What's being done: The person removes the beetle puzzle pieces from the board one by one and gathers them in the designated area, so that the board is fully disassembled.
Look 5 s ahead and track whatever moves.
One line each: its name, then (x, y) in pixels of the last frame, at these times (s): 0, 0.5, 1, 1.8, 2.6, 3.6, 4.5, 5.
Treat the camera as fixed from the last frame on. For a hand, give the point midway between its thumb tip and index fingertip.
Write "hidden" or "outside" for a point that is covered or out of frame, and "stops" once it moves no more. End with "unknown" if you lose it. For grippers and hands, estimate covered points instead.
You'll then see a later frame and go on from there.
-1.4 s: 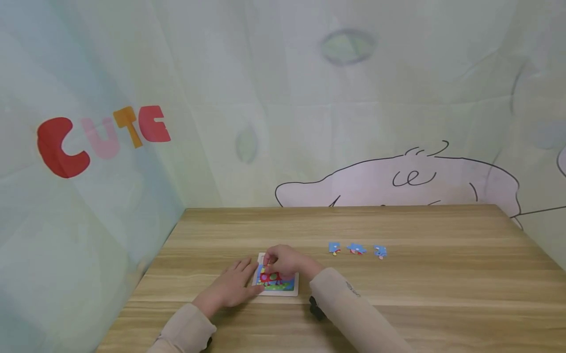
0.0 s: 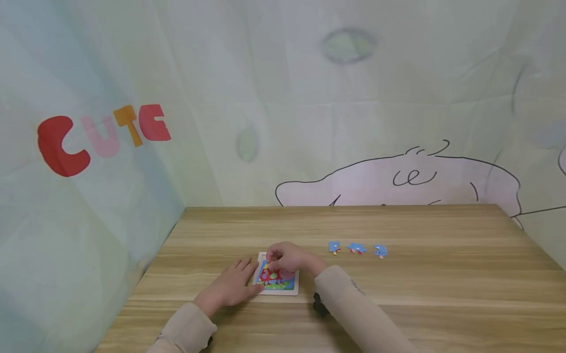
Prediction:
blue, yellow and red edge puzzle piece: (266, 268) (275, 266) (307, 258) (373, 247) (397, 245) (376, 251) (334, 266) (334, 267)
right hand: (259, 264) (268, 262) (299, 255) (363, 245) (387, 243) (364, 248) (325, 262) (324, 265)

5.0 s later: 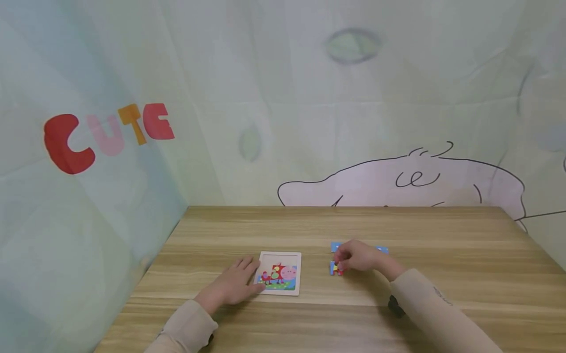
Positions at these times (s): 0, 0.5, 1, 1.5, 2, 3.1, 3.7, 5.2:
right hand: (326, 265) (327, 266) (320, 257) (287, 250) (269, 262) (270, 271) (269, 270) (268, 265)

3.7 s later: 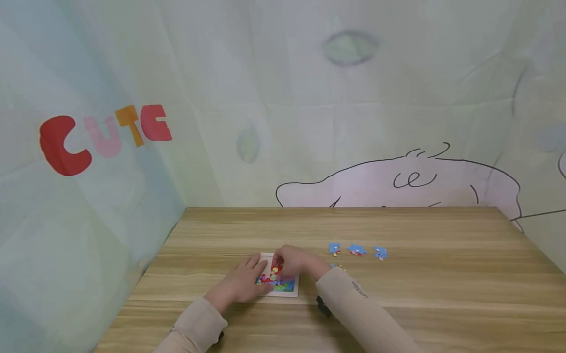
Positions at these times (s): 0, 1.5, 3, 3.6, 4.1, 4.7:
red, yellow and green center puzzle piece: (277, 271) (277, 270) (333, 263) (357, 266) (360, 270) (359, 270)
right hand: (268, 272) (267, 266) (322, 254) (345, 258) (348, 263) (346, 264)

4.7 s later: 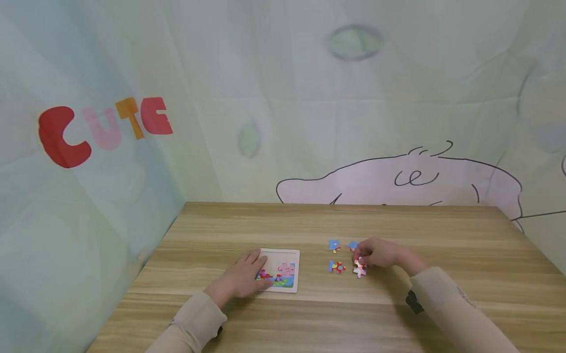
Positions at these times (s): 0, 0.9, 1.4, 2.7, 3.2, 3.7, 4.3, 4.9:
right hand: (346, 261) (324, 247) (294, 245) (273, 264) (273, 268) (274, 268) (274, 267) (277, 265)

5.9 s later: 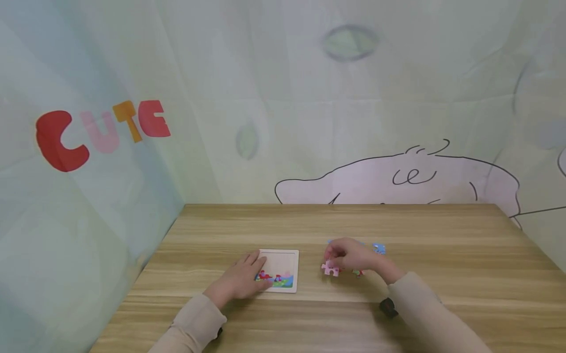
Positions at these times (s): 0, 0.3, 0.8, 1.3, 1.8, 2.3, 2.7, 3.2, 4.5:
pink puzzle piece: (330, 268) (353, 267) (376, 271) (383, 270) stops
right hand: (317, 261) (338, 260) (362, 265) (368, 264) (369, 267) (367, 266) (350, 252) (314, 246) (252, 269)

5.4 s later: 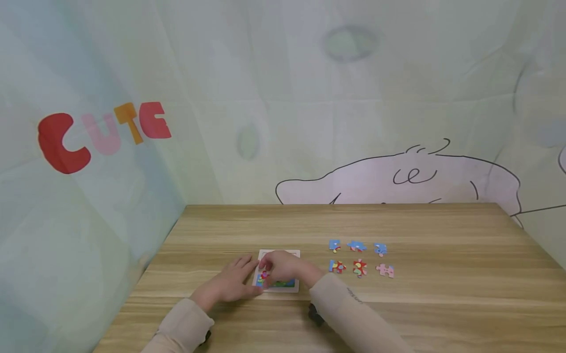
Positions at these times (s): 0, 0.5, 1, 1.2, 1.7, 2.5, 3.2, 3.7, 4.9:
blue, green and magenta corner puzzle piece: (263, 277) (263, 278) (263, 278) (263, 278) (262, 278) (265, 277) (286, 277) (318, 285) (339, 297)
right hand: (252, 276) (253, 279) (254, 279) (254, 279) (255, 277) (255, 269) (276, 268) (306, 276) (328, 287)

